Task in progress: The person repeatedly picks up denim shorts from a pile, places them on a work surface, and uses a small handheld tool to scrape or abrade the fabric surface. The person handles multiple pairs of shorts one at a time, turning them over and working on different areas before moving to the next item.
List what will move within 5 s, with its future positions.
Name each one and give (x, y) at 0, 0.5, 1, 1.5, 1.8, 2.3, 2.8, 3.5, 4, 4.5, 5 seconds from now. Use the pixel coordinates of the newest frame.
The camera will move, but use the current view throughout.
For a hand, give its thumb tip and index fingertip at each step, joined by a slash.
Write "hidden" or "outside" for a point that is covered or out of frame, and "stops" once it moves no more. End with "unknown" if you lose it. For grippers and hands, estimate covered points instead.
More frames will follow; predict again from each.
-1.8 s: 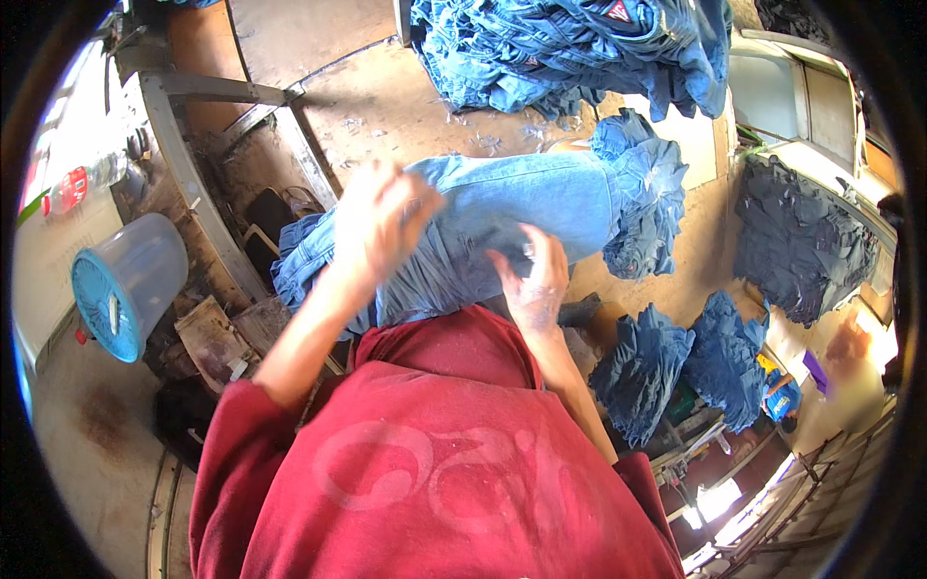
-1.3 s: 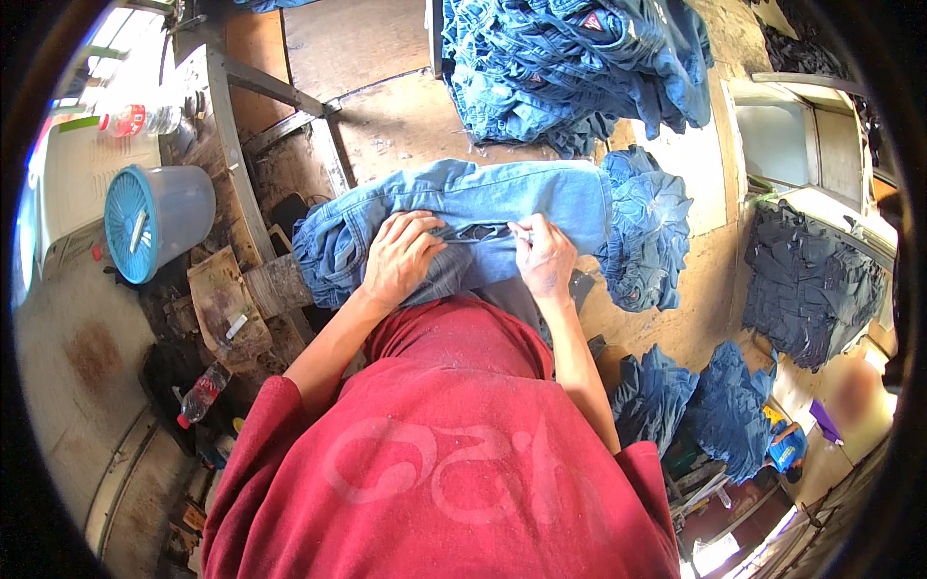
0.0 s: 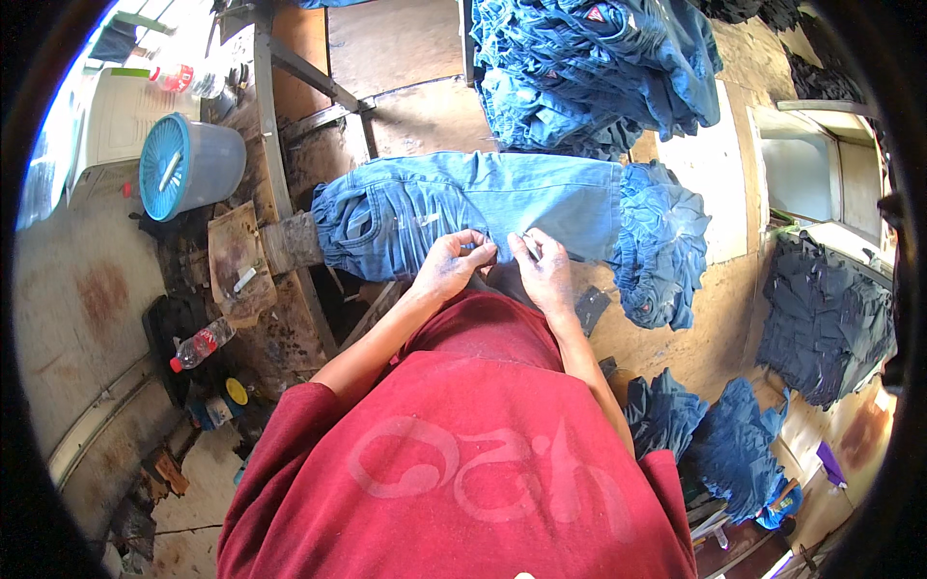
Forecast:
small metal scraping blade: (529, 245) (531, 247) (532, 247) (527, 249) (529, 249) (531, 244) (529, 248) (530, 250) (543, 249) (493, 254) (490, 265)
left hand: (490, 237)/(491, 247) (491, 245)/(490, 255) (486, 245)/(484, 255) (482, 241)/(482, 251) (481, 254)/(483, 256) (471, 259)/(475, 267) (488, 255)/(484, 259) (481, 248)/(478, 257) (462, 280)/(481, 222) (452, 283)/(481, 228) (452, 284)/(484, 227)
right hand: (512, 235)/(528, 257) (513, 237)/(524, 256) (511, 239)/(524, 258) (509, 241)/(519, 254) (513, 240)/(520, 252) (512, 239)/(523, 256) (514, 241)/(529, 260) (514, 243)/(523, 257) (540, 263)/(547, 253) (495, 271)/(498, 267) (491, 284)/(495, 269)

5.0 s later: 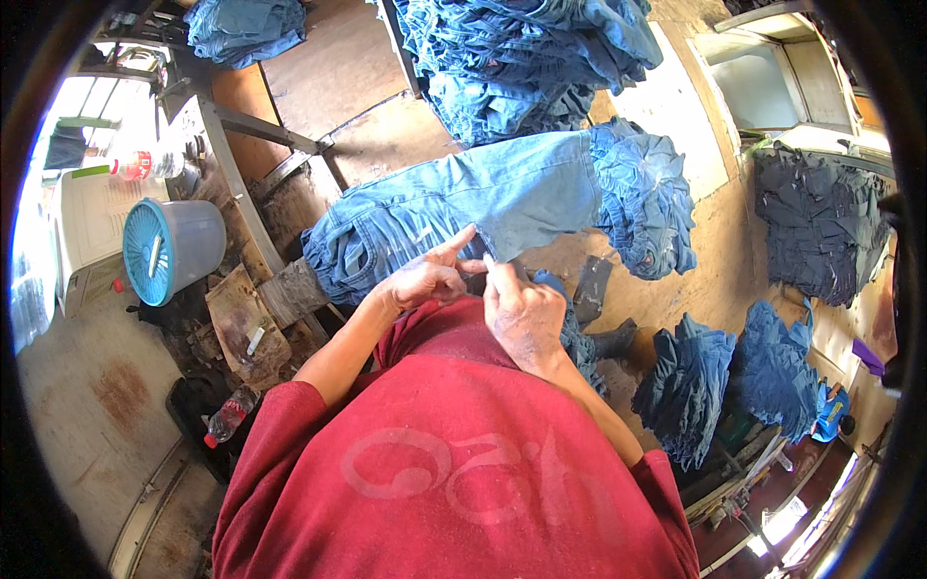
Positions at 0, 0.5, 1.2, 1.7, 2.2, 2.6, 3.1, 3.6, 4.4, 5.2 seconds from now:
light blue denim shorts: (452, 207) (459, 210) (469, 211) (480, 205) (505, 181) (553, 147) (479, 176) (483, 200) (425, 224) (426, 219)
small metal scraping blade: (488, 261) (542, 236) hidden hidden (641, 217) (565, 250) (441, 304) (498, 261) (579, 202) (476, 198)
left hand: (456, 290)/(471, 228) (411, 250)/(425, 228) (381, 262)/(327, 258) (441, 278)/(426, 258) (477, 208)/(469, 190) (559, 131)/(585, 132) (347, 168)/(376, 154) (435, 289)/(430, 301) (463, 145)/(444, 160) (499, 135)/(477, 153)
right hand: (494, 279)/(493, 263) (539, 250)/(551, 236) (606, 175)/(616, 195) (631, 140)/(631, 154) (629, 204)/(623, 227) (543, 249)/(571, 245) (452, 316)/(453, 306) (627, 198)/(638, 217) (555, 211)/(571, 212) (482, 214)/(482, 199)

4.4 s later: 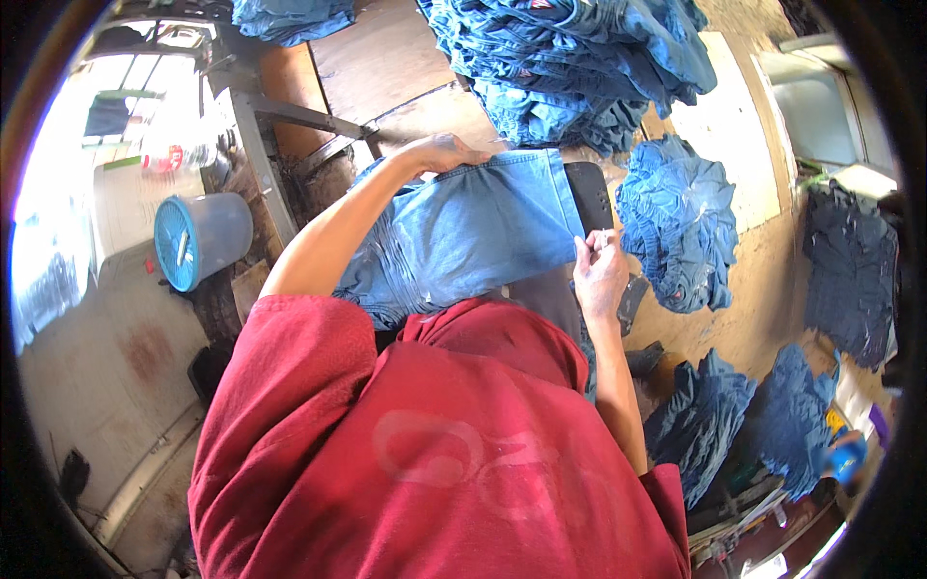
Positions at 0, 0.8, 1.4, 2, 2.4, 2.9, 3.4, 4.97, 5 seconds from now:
light blue denim shorts: (442, 239) (444, 234) (458, 232) stops
small metal scraping blade: (604, 234) (490, 224) (494, 253) (490, 223) (496, 237) (498, 256) (497, 248) stops
left hand: (489, 159)/(471, 170) (527, 153)/(505, 168) (515, 138)/(513, 128) stops
right hand: (577, 241)/(593, 245) (493, 242)/(494, 227) (499, 268)/(495, 256) (496, 241)/(493, 231) (501, 252)/(500, 243) (503, 268)/(498, 262) (503, 268)/(500, 255) stops

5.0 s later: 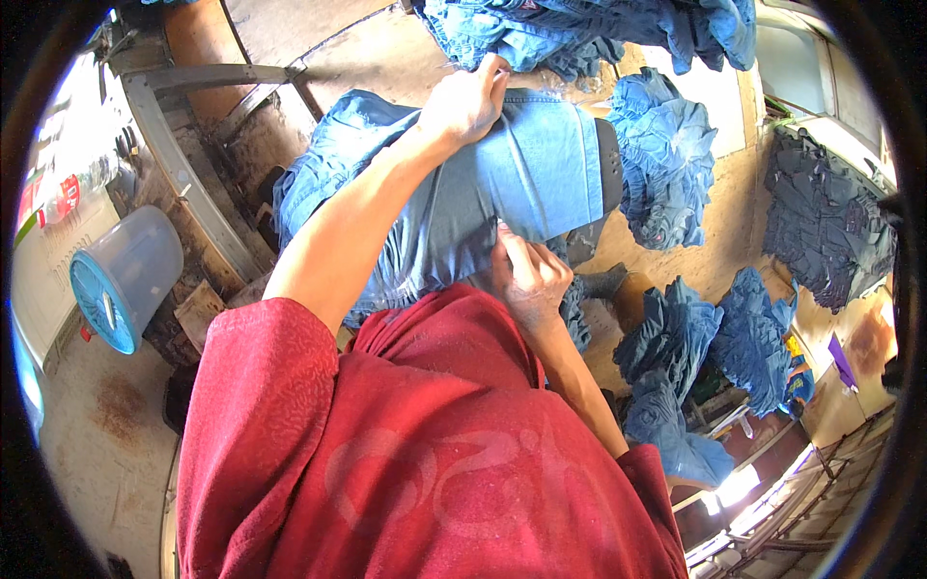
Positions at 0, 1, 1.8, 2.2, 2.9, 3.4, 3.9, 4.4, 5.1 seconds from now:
light blue denim shorts: (442, 198) (440, 194) (447, 222) (449, 220) (449, 220) (446, 219) (452, 221) (452, 221) (451, 213)
small metal scraping blade: (500, 223) (519, 205) (582, 238) (554, 243) (557, 254) (559, 258) (557, 263) (556, 265) (566, 259)
left hand: (504, 81)/(500, 67) (454, 234)/(451, 228) (521, 267)/(501, 235) (495, 255)/(495, 262) (487, 239)/(491, 252) (476, 241)/(482, 248) (497, 269)/(498, 268) (503, 268)/(498, 267) (496, 283)/(496, 259)
right hand: (504, 243)/(503, 234) (518, 205)/(532, 205) (551, 227)/(566, 232) (533, 234)/(543, 243) (538, 240)/(548, 251) (541, 243)/(549, 255) (537, 249)/(547, 257) (537, 251)/(545, 260) (547, 253)/(556, 255)

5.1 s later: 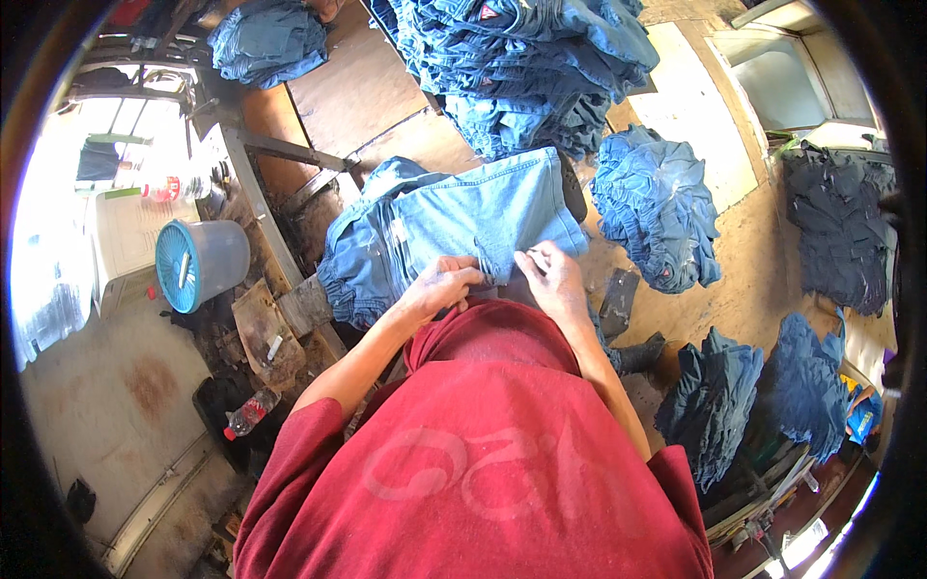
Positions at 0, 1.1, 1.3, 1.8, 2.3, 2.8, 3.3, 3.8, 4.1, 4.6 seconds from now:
light blue denim shorts: (443, 227) (436, 226) (436, 225) (437, 225) (420, 237) (455, 220) (544, 213) (681, 221) (849, 150) (530, 23)
small metal scraping blade: (539, 259) (483, 258) (481, 256) (486, 294) (575, 238) (609, 220) (730, 233) (819, 325) hidden (712, 204)
left hand: (481, 282)/(486, 270) (447, 300)/(472, 233) (446, 301)/(472, 233) (442, 291)/(472, 227) (306, 220)/(284, 205) (379, 259)/(369, 237) (453, 181)/(448, 185) (621, 156)/(620, 148) unknown
right hand: (520, 253)/(532, 259) (487, 280)/(490, 272) (486, 279)/(492, 272) (498, 307)/(501, 300) (560, 233)/(574, 239) (602, 215)/(601, 219) (718, 216)/(710, 221) (824, 308)/(810, 303) unknown

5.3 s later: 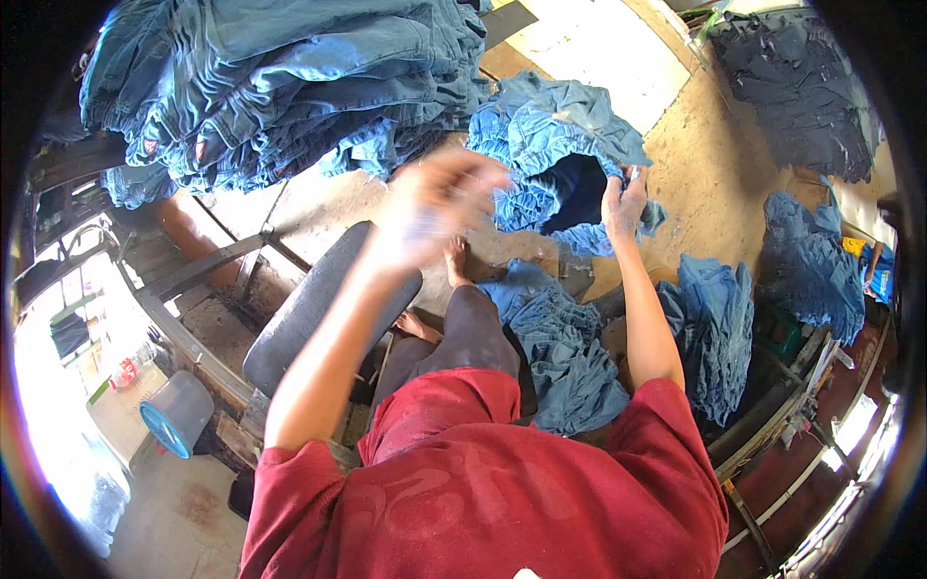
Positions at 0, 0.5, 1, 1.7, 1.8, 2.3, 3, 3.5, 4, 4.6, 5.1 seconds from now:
light blue denim shorts: (565, 162) (404, 232) (335, 305) (315, 328) (334, 316) (304, 349) (307, 334) (296, 328) stops
small metal scraping blade: (633, 174) (454, 292) hidden hidden hidden (409, 263) (438, 246) (306, 326) (332, 346) (309, 316) (314, 321)
left hand: (494, 178)/(500, 177) (340, 210)/(372, 197) (244, 355)/(258, 338) (333, 323)/(296, 301) (334, 322)/(295, 302) (286, 373)/(260, 355) (307, 293)/(297, 269) (309, 298)/(304, 298) (313, 294)/(311, 282) (310, 293)/(307, 287) (312, 292)/(312, 280)
right hand: (614, 175)/(622, 172) (425, 324)/(431, 304) (357, 383)/(376, 377) (362, 279)/(388, 264) (418, 194)/(445, 204) (382, 268)/(410, 263) (425, 252)/(436, 243) (313, 334)/(306, 326) (343, 356)/(330, 348) (316, 325)/(308, 321) (323, 331)/(315, 325)

